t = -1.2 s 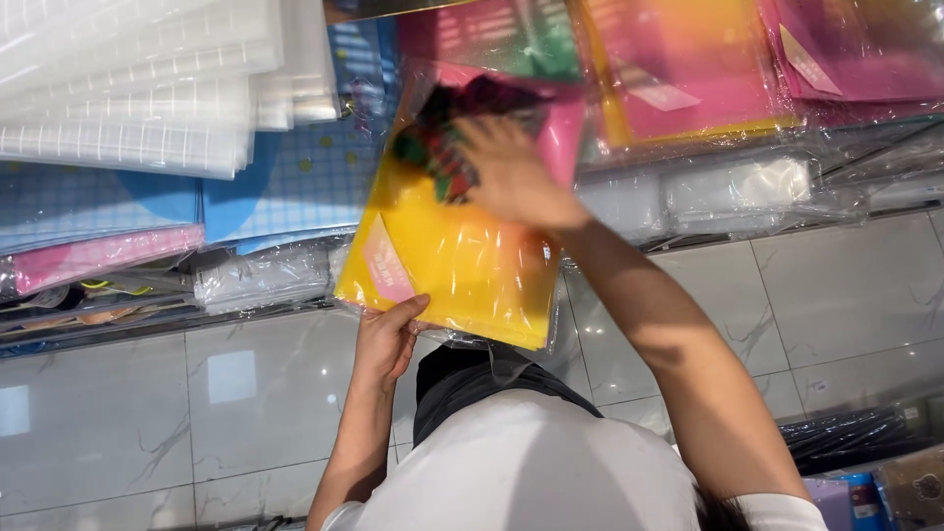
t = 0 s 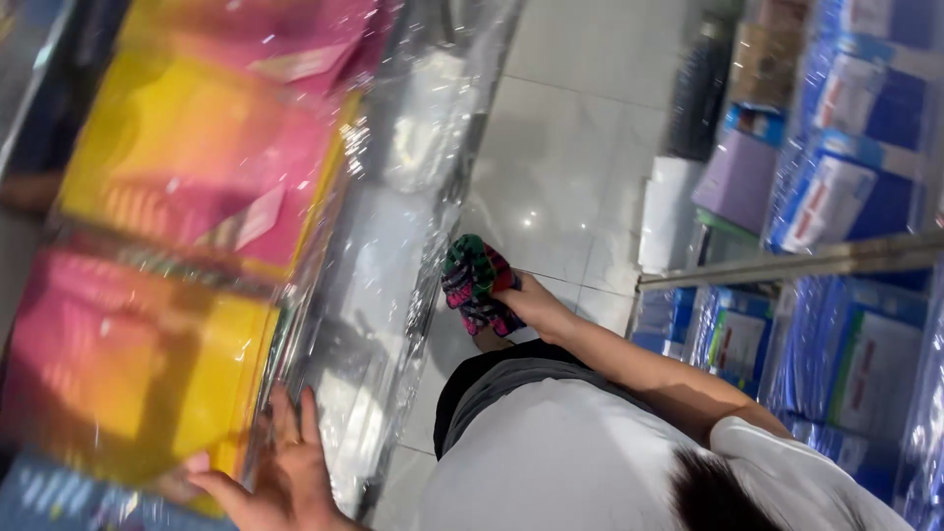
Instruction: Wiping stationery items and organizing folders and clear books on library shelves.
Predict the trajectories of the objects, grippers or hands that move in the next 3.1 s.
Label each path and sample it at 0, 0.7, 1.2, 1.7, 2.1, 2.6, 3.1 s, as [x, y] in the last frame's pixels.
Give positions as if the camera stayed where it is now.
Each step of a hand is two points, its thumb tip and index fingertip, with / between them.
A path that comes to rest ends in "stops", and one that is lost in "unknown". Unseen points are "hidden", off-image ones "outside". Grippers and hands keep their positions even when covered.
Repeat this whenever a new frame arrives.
multicolored patterned cloth: [479, 285] [528, 295] [538, 288] [593, 276] [582, 250] [639, 238] [694, 224]
left hand: [191, 475]/[225, 411] [419, 341]/[425, 310] [455, 333]/[453, 302] [493, 300]/[512, 290] [485, 292]/[498, 278] [699, 165]/[670, 136] [820, 34]/[783, 48]
right hand: [493, 290]/[481, 279] [535, 308]/[519, 300] [547, 299]/[534, 288] [604, 284]/[594, 274] [594, 259]/[585, 250] [641, 233]/[632, 222] [705, 229]/[698, 220]

